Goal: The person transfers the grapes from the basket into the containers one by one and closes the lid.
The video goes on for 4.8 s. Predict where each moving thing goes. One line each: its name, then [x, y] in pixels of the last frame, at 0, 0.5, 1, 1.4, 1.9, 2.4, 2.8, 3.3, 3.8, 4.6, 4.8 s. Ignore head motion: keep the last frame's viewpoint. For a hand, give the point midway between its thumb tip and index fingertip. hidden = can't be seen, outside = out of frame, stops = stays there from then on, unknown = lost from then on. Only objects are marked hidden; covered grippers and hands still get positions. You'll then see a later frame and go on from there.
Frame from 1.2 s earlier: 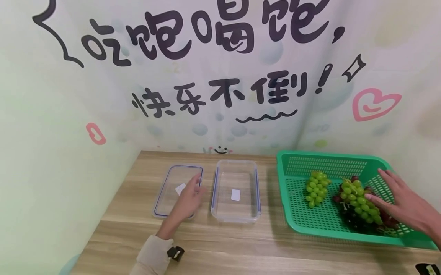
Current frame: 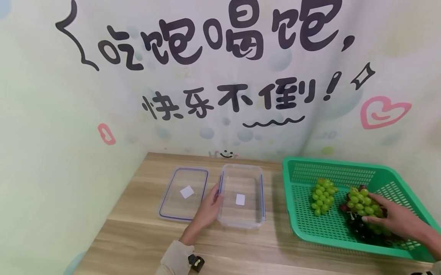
long green grape bunch: [365, 205] [365, 205] [364, 204] [371, 204] [373, 192] [357, 179] [344, 173] [316, 171] [291, 169] [263, 170] [258, 173]
right hand: [362, 205] [362, 203] [363, 202] [371, 195] [379, 183] [365, 173] [350, 167] [321, 162] [292, 161] [263, 163] [256, 165]

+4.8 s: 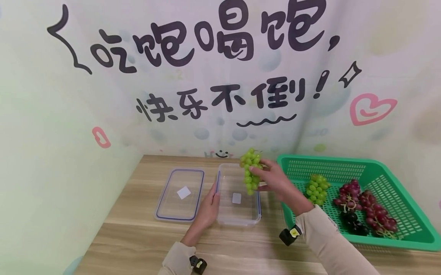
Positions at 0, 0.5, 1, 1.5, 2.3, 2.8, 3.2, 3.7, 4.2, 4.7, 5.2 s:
long green grape bunch: [252, 170] [241, 175] [233, 181] [230, 185] [229, 187] [229, 188] [230, 188] stops
right hand: [251, 163] [240, 168] [234, 173] [232, 178] [228, 185] [229, 185] [231, 185] [233, 184] [239, 175] [254, 164] [274, 157]

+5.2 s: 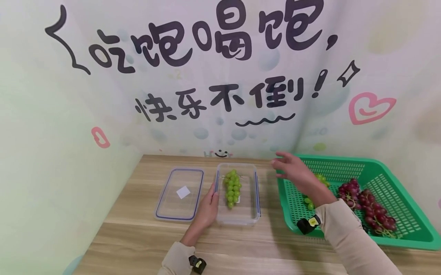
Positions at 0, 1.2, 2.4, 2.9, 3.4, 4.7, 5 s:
right hand: [273, 157] [315, 157] [325, 171] [321, 173] [319, 175] stops

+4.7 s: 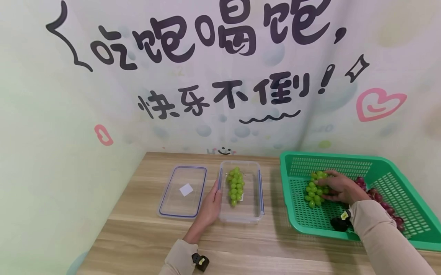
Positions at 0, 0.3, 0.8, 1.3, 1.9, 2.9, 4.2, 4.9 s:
short green grape bunch: [317, 189] [317, 189] [316, 187] [317, 183] [317, 179] [316, 172] [304, 161] [292, 161]
right hand: [321, 175] [323, 175] [323, 175] [325, 171] [324, 166] [323, 158] [311, 146] [298, 150]

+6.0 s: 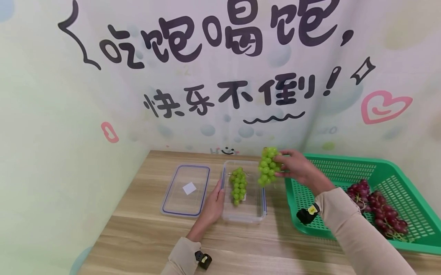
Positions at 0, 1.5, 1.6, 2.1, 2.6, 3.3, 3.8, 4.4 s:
short green grape bunch: [269, 166] [250, 180] [250, 181] [250, 182] [250, 183] stops
right hand: [272, 156] [255, 168] [255, 168] [256, 166] [255, 168] [258, 167] [266, 159] [309, 150]

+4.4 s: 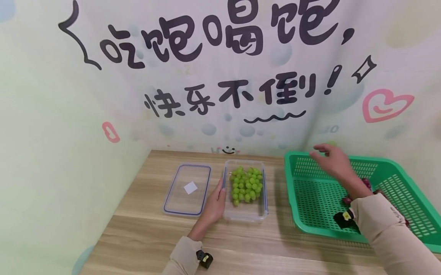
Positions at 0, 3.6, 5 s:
small red grape bunch: [357, 192] hidden [303, 160]

